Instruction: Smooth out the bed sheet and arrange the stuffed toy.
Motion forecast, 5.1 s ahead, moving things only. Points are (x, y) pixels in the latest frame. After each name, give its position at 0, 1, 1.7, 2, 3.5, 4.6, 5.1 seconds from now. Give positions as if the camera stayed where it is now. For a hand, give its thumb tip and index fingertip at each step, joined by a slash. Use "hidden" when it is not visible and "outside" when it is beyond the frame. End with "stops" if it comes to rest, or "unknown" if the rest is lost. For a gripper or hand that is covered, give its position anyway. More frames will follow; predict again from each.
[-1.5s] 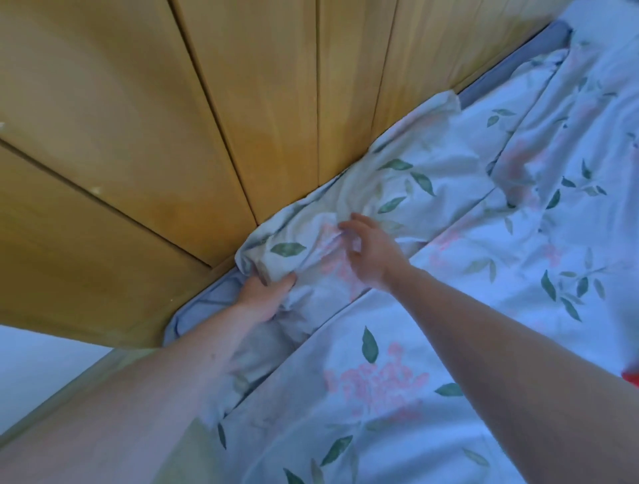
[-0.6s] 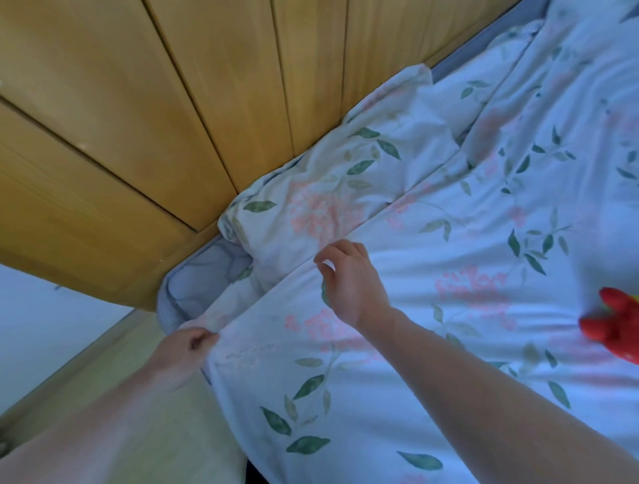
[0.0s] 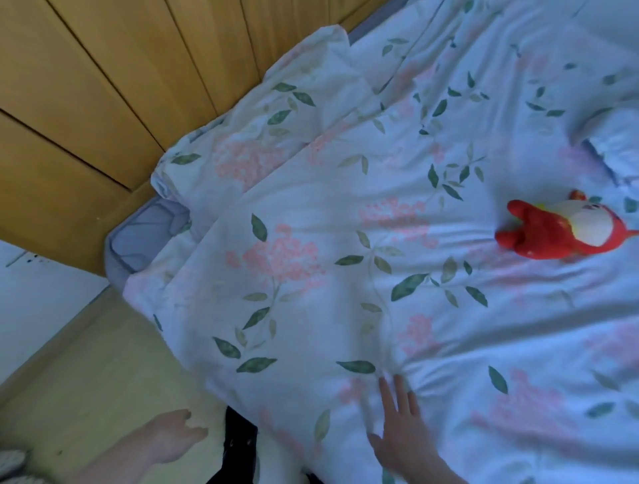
floral bed sheet: (429, 259) (487, 303) (487, 303) (487, 303) outside outside outside
left hand: (204, 414)/(182, 395) outside unknown
right hand: (356, 437)/(384, 370) outside unknown

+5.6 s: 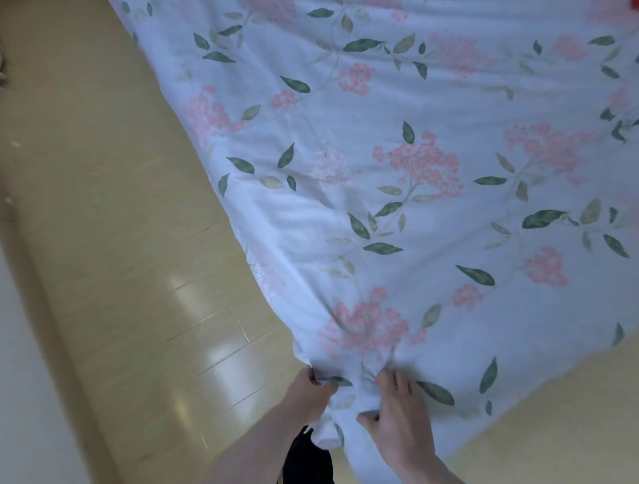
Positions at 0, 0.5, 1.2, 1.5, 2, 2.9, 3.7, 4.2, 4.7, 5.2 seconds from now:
floral bed sheet: (399, 170) (392, 195) (401, 67) stops
left hand: (332, 386)/(329, 386) (339, 402)/(341, 410) outside outside unknown
right hand: (356, 433)/(377, 395) (381, 421)/(390, 438) outside outside unknown

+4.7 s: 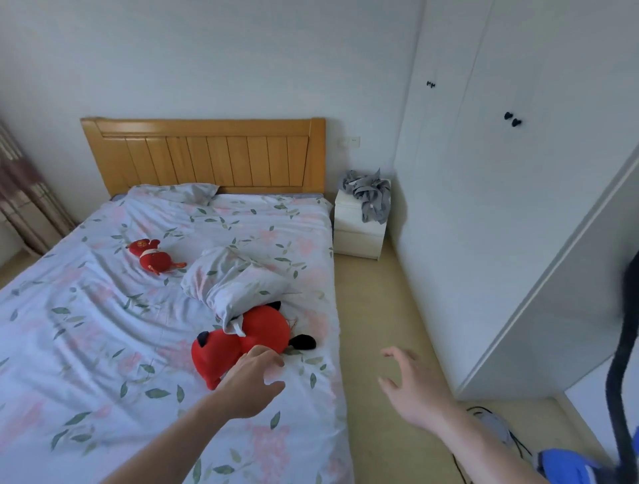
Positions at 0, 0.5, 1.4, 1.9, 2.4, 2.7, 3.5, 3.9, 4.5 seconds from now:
floral pillow: (235, 284) (235, 284) (235, 284) (235, 284) (237, 262) (241, 216) (326, 174) (323, 156) (303, 159)
left hand: (284, 381)/(286, 365) (322, 322)/(317, 312) (310, 260)/(303, 262) (272, 260)/(270, 282) (250, 230)/(255, 235) (248, 168)/(254, 173) (329, 163)/(328, 172) (304, 152)/(299, 164) (305, 153)/(299, 158)
right hand: (380, 371)/(381, 350) (390, 296)/(385, 283) (351, 224)/(345, 220) (308, 218)/(303, 218) (298, 212)/(295, 213) (291, 178)/(294, 192) (330, 143)/(328, 146) (331, 132)/(331, 127) (313, 138)/(311, 140)

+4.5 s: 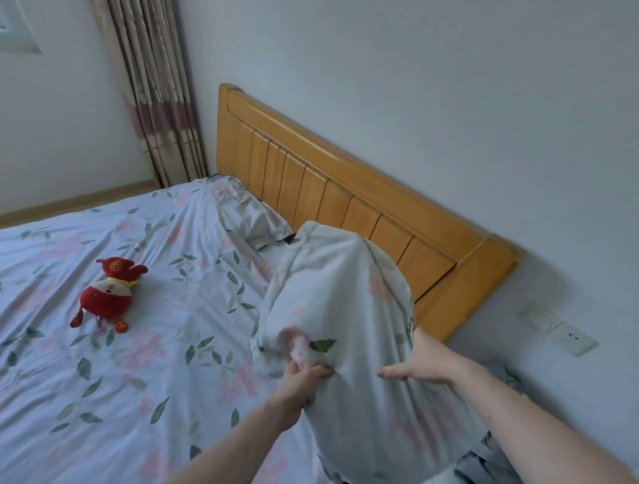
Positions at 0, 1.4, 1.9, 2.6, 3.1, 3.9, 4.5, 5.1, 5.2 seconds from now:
floral bed sheet: (130, 349) (130, 349) (253, 301) (199, 312) (196, 311) (213, 314) (240, 320) (255, 336) (252, 340)
floral pillow: (359, 349) (366, 298) (367, 293) (336, 272) (311, 264) stops
left hand: (333, 374)/(324, 361) (337, 336)/(336, 330) (339, 324)/(341, 321) (272, 366)/(275, 358) (277, 355)/(280, 354) (303, 337)/(307, 337) (348, 314)/(353, 319) (324, 379)/(325, 363) (318, 390)/(317, 375)
right hand: (374, 370)/(397, 336) (375, 282)/(376, 280) (376, 276)/(379, 279) (337, 249)/(339, 249) (300, 229)/(305, 233) (334, 328)/(327, 336) (370, 366)/(385, 368) (406, 385)/(419, 387) (403, 385)/(414, 380)

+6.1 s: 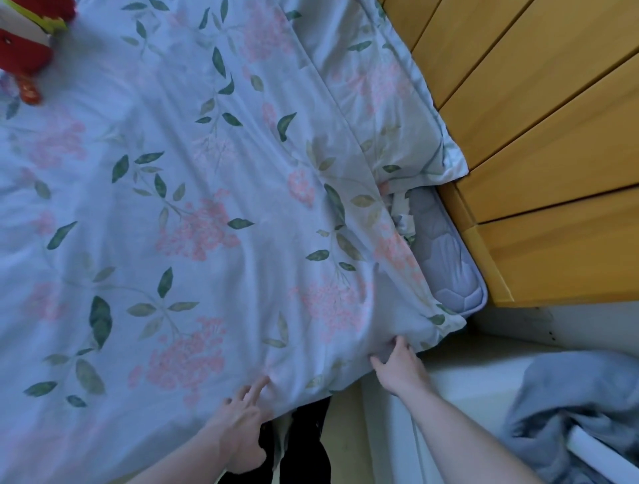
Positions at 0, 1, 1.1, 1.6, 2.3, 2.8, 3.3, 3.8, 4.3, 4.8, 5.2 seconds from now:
floral bed sheet: (190, 230) (70, 243) (32, 249) outside stops
left hand: (254, 440)/(270, 410) (74, 442)/(39, 390) (55, 459)/(8, 408) outside outside outside outside unknown
right hand: (371, 355)/(393, 343) (208, 396)/(237, 337) (188, 408)/(229, 344) (51, 479)/(90, 438) outside outside outside unknown

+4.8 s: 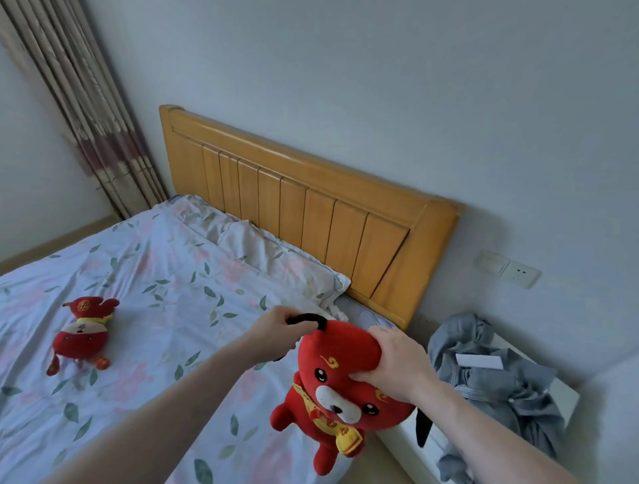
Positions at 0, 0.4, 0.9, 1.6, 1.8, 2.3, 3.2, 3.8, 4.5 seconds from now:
large red plush dog with black ears: (341, 389) (379, 303) (376, 276) (360, 284) (362, 281) (350, 305) (350, 305) hidden hidden
left hand: (314, 320)/(303, 333) (332, 253)/(330, 260) (341, 241)/(341, 244) (303, 277)/(305, 278) (300, 277)/(303, 278) (238, 379)/(237, 379) outside unknown
right hand: (348, 370)/(358, 335) (379, 282)/(390, 267) (373, 261)/(381, 247) (370, 258)/(373, 249) (364, 262)/(365, 248) (316, 315)/(304, 298) outside unknown

